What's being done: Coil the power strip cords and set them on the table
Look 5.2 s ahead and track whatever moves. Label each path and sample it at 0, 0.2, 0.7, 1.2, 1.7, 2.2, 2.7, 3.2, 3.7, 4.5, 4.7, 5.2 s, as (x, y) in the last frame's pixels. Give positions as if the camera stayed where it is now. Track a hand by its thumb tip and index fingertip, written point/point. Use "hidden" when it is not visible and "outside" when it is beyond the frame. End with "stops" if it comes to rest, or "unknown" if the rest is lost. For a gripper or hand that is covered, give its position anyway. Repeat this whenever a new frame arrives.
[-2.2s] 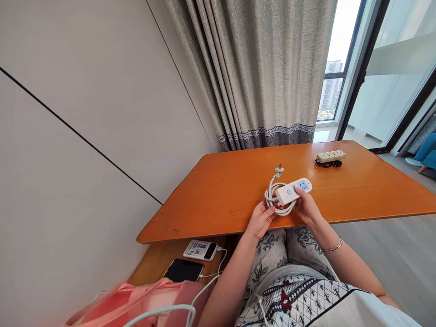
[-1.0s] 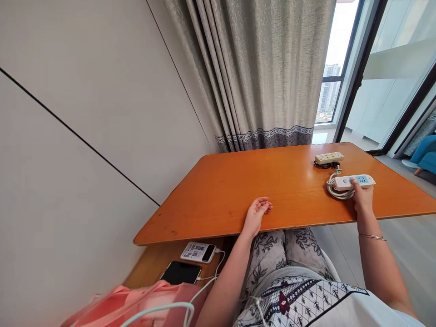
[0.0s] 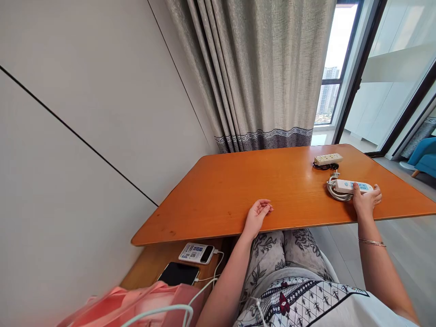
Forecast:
right hand: (353, 184)/(373, 185) (353, 184)/(377, 185) (345, 185)/(366, 180) (288, 205)/(288, 196) stops

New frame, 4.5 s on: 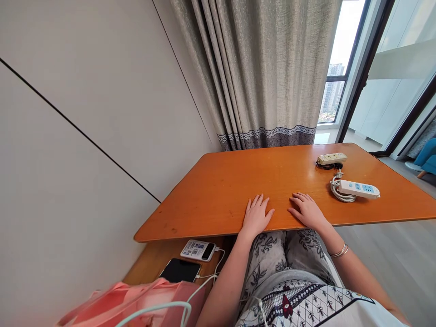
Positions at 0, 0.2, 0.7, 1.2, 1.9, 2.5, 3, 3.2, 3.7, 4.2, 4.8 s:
white power strip with blue sockets and white cord: (358, 189) (358, 189) (358, 189) (358, 189) (331, 189) (311, 188) (300, 188) (304, 190) (317, 187) (315, 188) (313, 189)
left hand: (273, 209)/(269, 198) (273, 208)/(268, 198) (273, 208)/(268, 198) (272, 209)/(269, 199) (272, 209)/(269, 198) (274, 212)/(271, 191) (281, 209)/(285, 188) (278, 208)/(280, 187) (213, 191)/(214, 190) unknown

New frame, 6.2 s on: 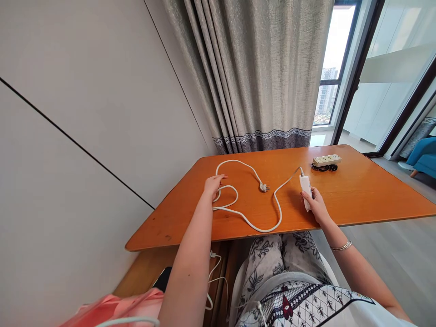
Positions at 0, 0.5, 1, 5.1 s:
white power strip with blue sockets and white cord: (306, 192) (305, 191) (307, 191) (360, 174)
left hand: (224, 174)/(225, 178) (202, 180)/(196, 178) (262, 187)/(264, 185) (264, 194)/(268, 192)
right hand: (302, 191)/(305, 190) (301, 192)/(304, 190) (302, 191)/(305, 189) (323, 139)/(321, 126)

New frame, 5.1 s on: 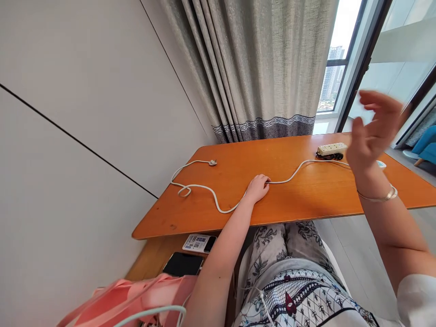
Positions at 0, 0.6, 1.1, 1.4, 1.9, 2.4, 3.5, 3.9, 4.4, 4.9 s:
cream power strip with black cord: (332, 150) (333, 147) (304, 133) (278, 122) (307, 128) (354, 144) (396, 176) (388, 173) stops
left hand: (267, 184)/(271, 182) (264, 180)/(269, 180) (269, 179)/(271, 176) (277, 181)/(278, 176) (277, 164)/(268, 154) (241, 150)/(235, 137) (201, 143)/(207, 144) (220, 158)/(221, 157) (259, 172)/(262, 165) (261, 189)/(263, 184)
right hand: (333, 124)/(332, 109) (323, 149)/(319, 144) (300, 141)/(301, 129) (275, 127)/(282, 106) (313, 138)/(324, 112) (348, 158)/(373, 134) (389, 178)/(378, 170) (378, 177)/(369, 174) (306, 189)/(301, 170) (288, 188)/(285, 184)

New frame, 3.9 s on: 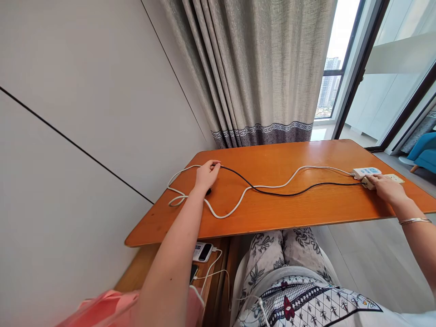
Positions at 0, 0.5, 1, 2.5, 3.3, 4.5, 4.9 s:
white power strip with blue sockets and white cord: (367, 172) (367, 172) (367, 172) (303, 182) (304, 181) (278, 180) (279, 182)
cream power strip with black cord: (383, 181) (383, 182) (383, 181) (306, 190) (310, 190) (277, 193) (281, 196)
left hand: (219, 164)/(220, 163) (257, 178)/(260, 171) (259, 195)/(261, 190) (259, 168)/(256, 163) (263, 177)/(261, 182) (257, 170)/(255, 177) (262, 181)/(258, 184)
right hand: (374, 184)/(365, 180) (303, 196)/(298, 177) (286, 194)/(283, 190) (268, 73)/(266, 87) (300, 26)/(295, 55) (295, 122)/(306, 113) (298, 72)/(309, 93)

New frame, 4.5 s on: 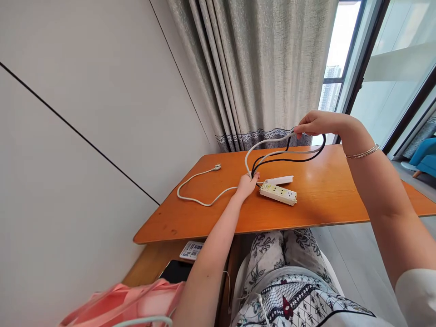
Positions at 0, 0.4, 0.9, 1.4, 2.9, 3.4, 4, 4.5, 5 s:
white power strip with blue sockets and white cord: (279, 180) (280, 182) (278, 184) (269, 193) (265, 192) (274, 193) (299, 207) (287, 207) (282, 201)
cream power strip with black cord: (279, 193) (282, 196) (285, 198) (279, 209) (274, 208) (287, 213) (301, 214) (302, 213) (297, 211)
left hand: (260, 172)/(258, 178) (264, 182)/(261, 186) (268, 187)/(263, 192) (253, 190)/(253, 193) (245, 171)/(244, 176) (266, 197)/(274, 184) (293, 202)/(281, 191) (282, 198)/(278, 198) (280, 193)/(274, 193)
right hand: (295, 127)/(305, 119) (297, 85)/(307, 102) (322, 86)/(322, 97) (321, 145)/(323, 141) (306, 195)/(298, 188) (286, 199)/(275, 204) (271, 161)/(272, 164) (284, 171)/(277, 173) (282, 183)/(281, 178)

